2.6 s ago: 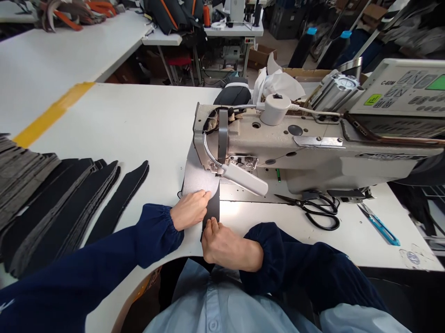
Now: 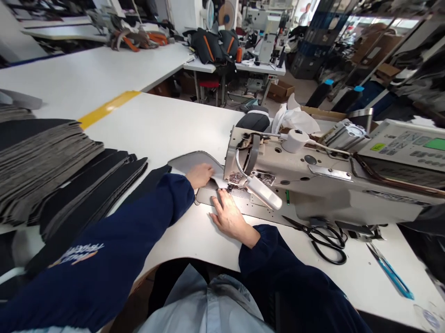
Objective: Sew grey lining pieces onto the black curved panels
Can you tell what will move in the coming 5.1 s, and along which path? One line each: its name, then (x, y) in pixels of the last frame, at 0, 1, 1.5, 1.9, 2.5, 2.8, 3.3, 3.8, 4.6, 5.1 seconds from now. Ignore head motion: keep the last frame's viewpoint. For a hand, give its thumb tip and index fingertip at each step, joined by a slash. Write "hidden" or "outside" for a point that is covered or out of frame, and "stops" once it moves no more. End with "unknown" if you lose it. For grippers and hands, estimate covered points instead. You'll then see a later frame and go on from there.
wide grey and black fabric panel: (197, 164) (167, 226) (173, 227) (190, 198) (182, 232) (182, 232) (191, 230) (202, 198) (200, 190) (204, 175)
black curved fabric strip: (213, 183) (200, 208) (206, 205) hidden hidden hidden hidden hidden hidden hidden
grey curved lining strip: hidden (94, 187) (122, 193) (195, 236) (189, 241) (189, 239) (200, 236) (205, 232) (213, 208) (218, 196)
left hand: (209, 177)/(212, 178) (106, 184)/(98, 188) (117, 177)/(121, 158) (205, 210)/(206, 214) (207, 209)/(213, 201) (207, 209)/(214, 200) (218, 208)/(223, 199) (204, 227)/(216, 223) (209, 209)/(220, 210) (216, 198)/(222, 196)
right hand: (210, 214)/(212, 198) (186, 244)/(179, 240) (202, 237)/(191, 236) (201, 243)/(204, 246) (202, 241)/(202, 244) (202, 242)/(202, 243) (211, 238)/(210, 240) (211, 251)/(209, 252) (215, 234)/(213, 239) (219, 215)/(219, 219)

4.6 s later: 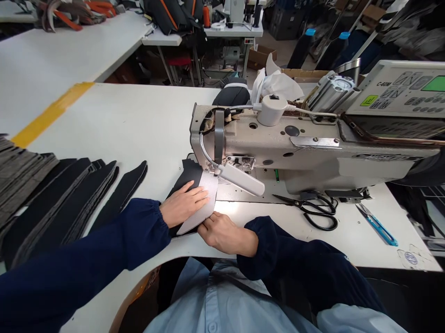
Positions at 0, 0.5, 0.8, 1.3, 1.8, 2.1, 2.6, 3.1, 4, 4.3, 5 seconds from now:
wide grey and black fabric panel: (183, 185) (184, 168) (185, 171) (186, 163) (185, 158) (183, 157) (181, 146) (176, 152) (194, 182) hidden hidden
grey curved lining strip: (201, 202) (204, 187) (206, 181) (205, 174) (195, 149) (191, 138) (187, 124) (176, 135) (160, 171) hidden hidden
black curved fabric strip: (117, 201) (117, 201) (117, 201) (117, 201) (117, 201) (117, 201) (117, 201) (117, 201) (117, 201) (117, 201) (77, 249)
left hand: (196, 204)/(209, 201) (202, 190)/(210, 187) (195, 201)/(209, 192) (202, 187)/(211, 183) (206, 191)/(208, 191) (210, 190)/(210, 190) (208, 185)/(209, 186) (207, 176)/(209, 178) (189, 162)/(193, 164) unknown
right hand: (206, 228)/(206, 233) (209, 207)/(209, 211) (208, 209)/(205, 213) (208, 203)/(208, 206) (203, 210)/(202, 211) (199, 212)/(200, 208) (205, 198)/(202, 196) (203, 195)/(202, 185) (205, 209)/(195, 205) (164, 233)/(151, 233) (119, 213)/(120, 212)

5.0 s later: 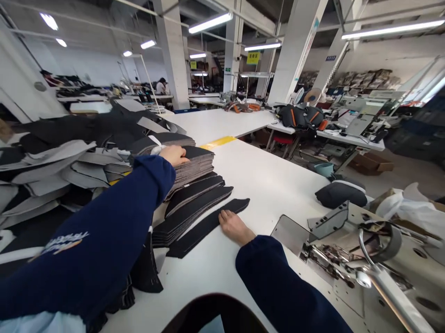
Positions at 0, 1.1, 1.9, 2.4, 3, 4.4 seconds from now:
black curved fabric strip: (205, 225) (244, 291) (232, 284) (232, 280) (252, 294) (277, 281)
wide grey and black fabric panel: (177, 154) (249, 240) (278, 243) (274, 241) (281, 240) (288, 239)
left hand: (190, 159)/(182, 158) (251, 236)/(264, 232) (281, 261)/(295, 260) (281, 259)/(295, 261) (286, 259)/(298, 258) (274, 250)/(285, 253)
right hand: (222, 219)/(220, 218) (264, 282)/(259, 269) (262, 276)/(263, 259) (263, 276)/(263, 259) (276, 287)/(273, 266) (284, 303)/(286, 274)

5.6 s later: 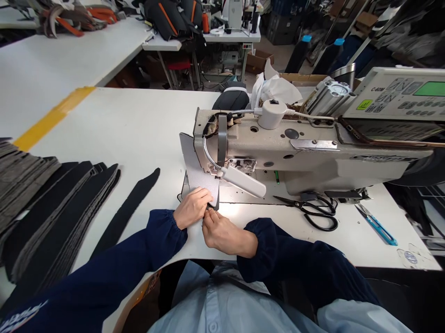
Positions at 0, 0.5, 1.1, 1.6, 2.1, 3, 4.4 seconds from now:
black curved fabric strip: (214, 205) (212, 191) (212, 179) (210, 181) (211, 180) (190, 206) hidden
wide grey and black fabric panel: (198, 173) (195, 160) (193, 148) (196, 147) (193, 152) (164, 224) (179, 230)
left hand: (203, 200)/(212, 204) (208, 188)/(215, 190) (208, 179)/(210, 183) (202, 177)/(210, 169) (196, 171)/(197, 166) (120, 203)/(123, 201) (201, 198)/(209, 191)
right hand: (207, 226)/(201, 221) (204, 210)/(201, 201) (200, 209)/(202, 193) (205, 207)/(202, 196) (207, 203)/(203, 193) (192, 231)/(181, 237) (200, 235)/(198, 231)

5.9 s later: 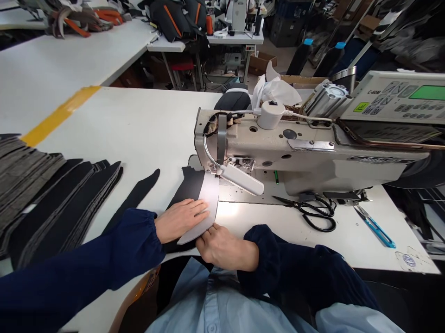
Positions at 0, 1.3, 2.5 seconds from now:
wide grey and black fabric panel: (184, 194) (190, 163) (186, 152)
grey curved lining strip: (204, 209) (207, 178) (191, 128)
left hand: (195, 218)/(207, 215) (200, 192)/(212, 190) (209, 191)/(213, 190)
right hand: (204, 243)/(203, 244) (209, 204)/(206, 205) (206, 206)/(202, 200)

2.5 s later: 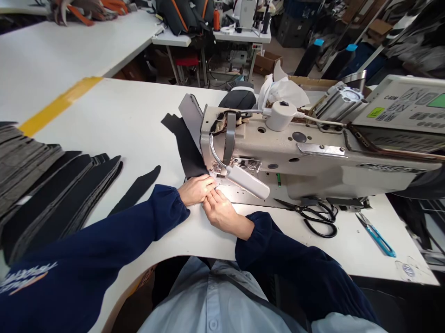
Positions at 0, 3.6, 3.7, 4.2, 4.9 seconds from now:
black curved fabric strip: (132, 195) (175, 242) (174, 241) (170, 249) (171, 250)
wide grey and black fabric panel: hidden hidden (64, 173) (166, 199) (179, 193)
right hand: (206, 205)/(202, 199) (179, 238)/(173, 219) (180, 236)/(175, 216) (182, 231)/(181, 214) (187, 223)/(187, 216)

